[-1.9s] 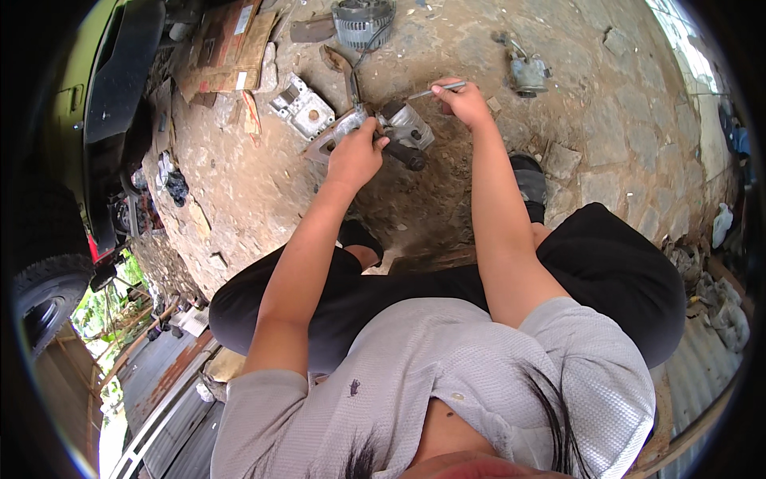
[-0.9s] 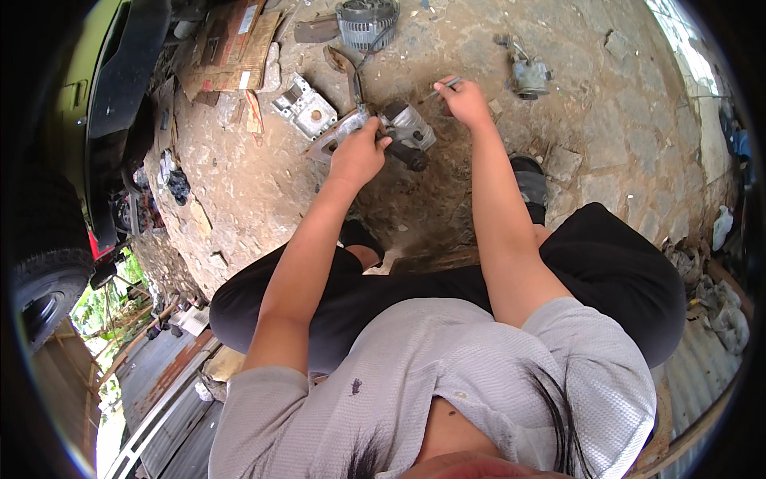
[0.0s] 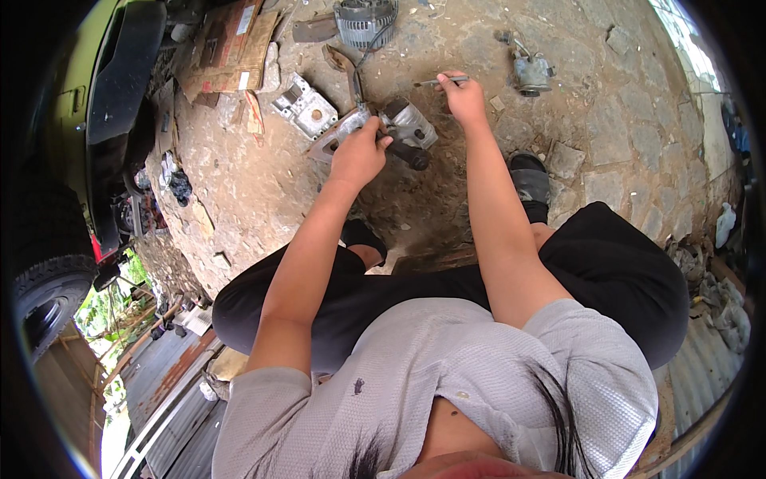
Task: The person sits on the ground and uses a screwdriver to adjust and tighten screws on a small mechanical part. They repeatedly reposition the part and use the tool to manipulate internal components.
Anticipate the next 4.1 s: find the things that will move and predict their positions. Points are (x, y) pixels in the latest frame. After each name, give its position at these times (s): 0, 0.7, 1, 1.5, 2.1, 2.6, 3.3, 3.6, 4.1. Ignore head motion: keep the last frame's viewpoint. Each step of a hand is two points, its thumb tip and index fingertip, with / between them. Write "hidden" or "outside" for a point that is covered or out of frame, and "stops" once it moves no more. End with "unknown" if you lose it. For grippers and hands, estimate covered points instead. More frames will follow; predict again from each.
thin metal screwdriver: (440, 81) (439, 91) (441, 88) (454, 85) (462, 83) (461, 78) (442, 82) (436, 75) (430, 82)
left hand: (388, 139)/(378, 133) (401, 150)/(391, 142) (399, 148)/(389, 141) (400, 148)/(393, 138) (390, 137)/(382, 130) (395, 138)/(384, 145) (393, 142)/(384, 145) (391, 145)/(386, 134) (388, 140)/(382, 135)
right hand: (438, 75)/(439, 80) (435, 79)/(434, 84) (436, 79)/(434, 83) (449, 73)/(448, 82) (455, 74)/(457, 81) (458, 68)/(457, 77) (433, 69)/(437, 77) (427, 65)/(432, 73) (417, 75)/(427, 80)

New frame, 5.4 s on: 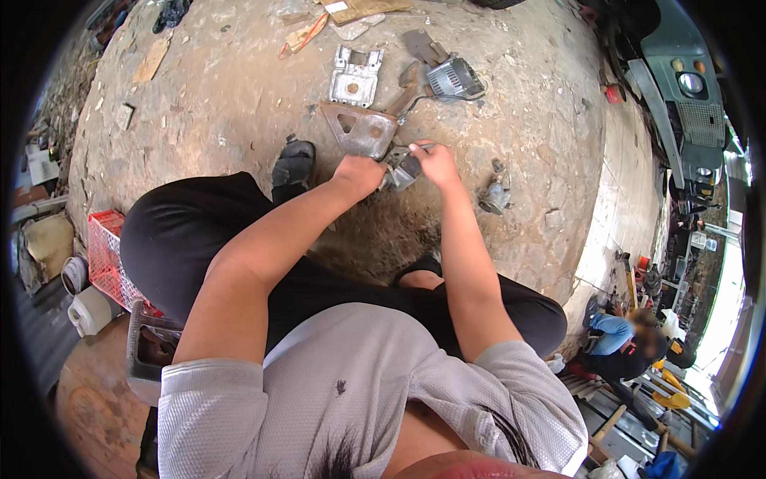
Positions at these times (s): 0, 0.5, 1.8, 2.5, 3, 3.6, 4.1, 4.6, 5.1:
thin metal screwdriver: (415, 148) (420, 172) (426, 188) (394, 210) (415, 200) (413, 200) (418, 192) (410, 200) (406, 201)
small metal mechanical part with black end: (402, 169) (402, 171) (400, 194) (379, 201) stops
left hand: (378, 177)/(374, 172) (374, 192)/(377, 187) (378, 184)/(379, 187) (368, 169)/(369, 170) (354, 168)/(361, 169) (354, 167)/(361, 165) stops
right hand: (412, 147)/(414, 149) (415, 172)/(416, 166) (422, 188)/(423, 187) (392, 210)/(392, 208) (417, 194)/(416, 196) (412, 195)/(411, 196) (417, 184)/(418, 191) (411, 191)/(409, 195) (410, 192)/(409, 195)

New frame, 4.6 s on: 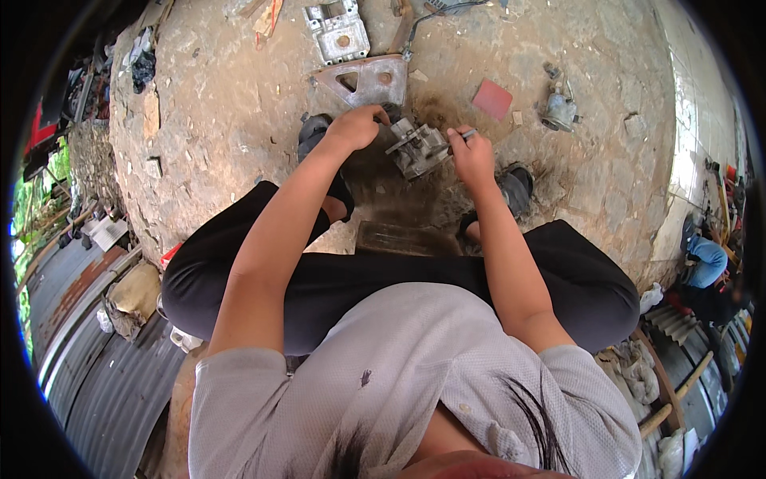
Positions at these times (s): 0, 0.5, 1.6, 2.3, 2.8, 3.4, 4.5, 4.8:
thin metal screwdriver: (452, 143) (450, 144) (441, 136) (453, 140) (456, 141) (462, 137) (480, 123) (481, 120)
right hand: (450, 132)/(451, 136) (450, 132)/(452, 135) (439, 137)/(440, 137) (449, 129)/(449, 126) (454, 138)/(460, 134) (451, 136)/(447, 134) (474, 119)/(482, 121) (472, 115)/(476, 116)

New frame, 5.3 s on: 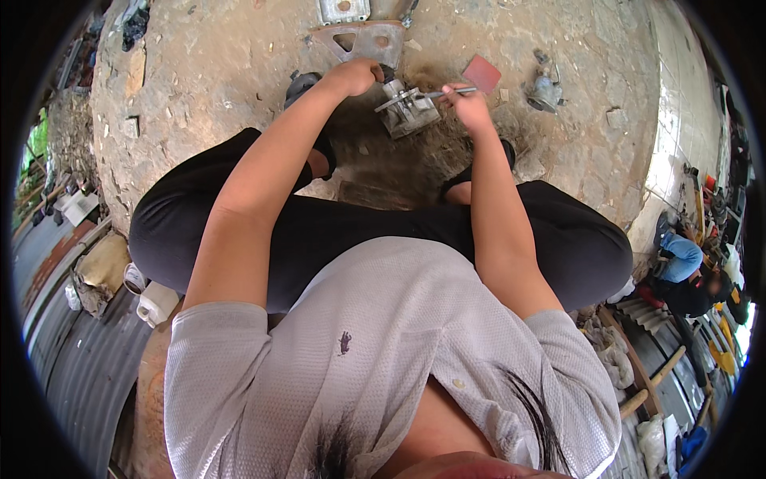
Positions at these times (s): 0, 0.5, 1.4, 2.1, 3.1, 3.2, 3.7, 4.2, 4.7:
thin metal screwdriver: (448, 92) (442, 89) (442, 91) (453, 90) (464, 82) (466, 85) (448, 51) stops
red sandpaper square: (481, 74) (481, 74) (481, 74) (481, 74) (481, 74) (481, 74) (481, 71) (458, 72) (453, 69)
left hand: (366, 77)/(378, 76) (359, 84)/(368, 81) (363, 82)/(372, 78) (366, 77)/(377, 75) (364, 80)/(374, 79) (365, 79)/(376, 79) (360, 83)/(373, 81) (350, 86)/(356, 82) (370, 92)/(375, 85)
right hand: (442, 86)/(441, 89) (436, 85)/(439, 87) (440, 83)/(441, 86) (445, 82)/(446, 85) (458, 76)/(466, 81) (460, 77)/(466, 79) (461, 79)/(478, 72) (462, 81)/(477, 74) (452, 77)/(471, 77)

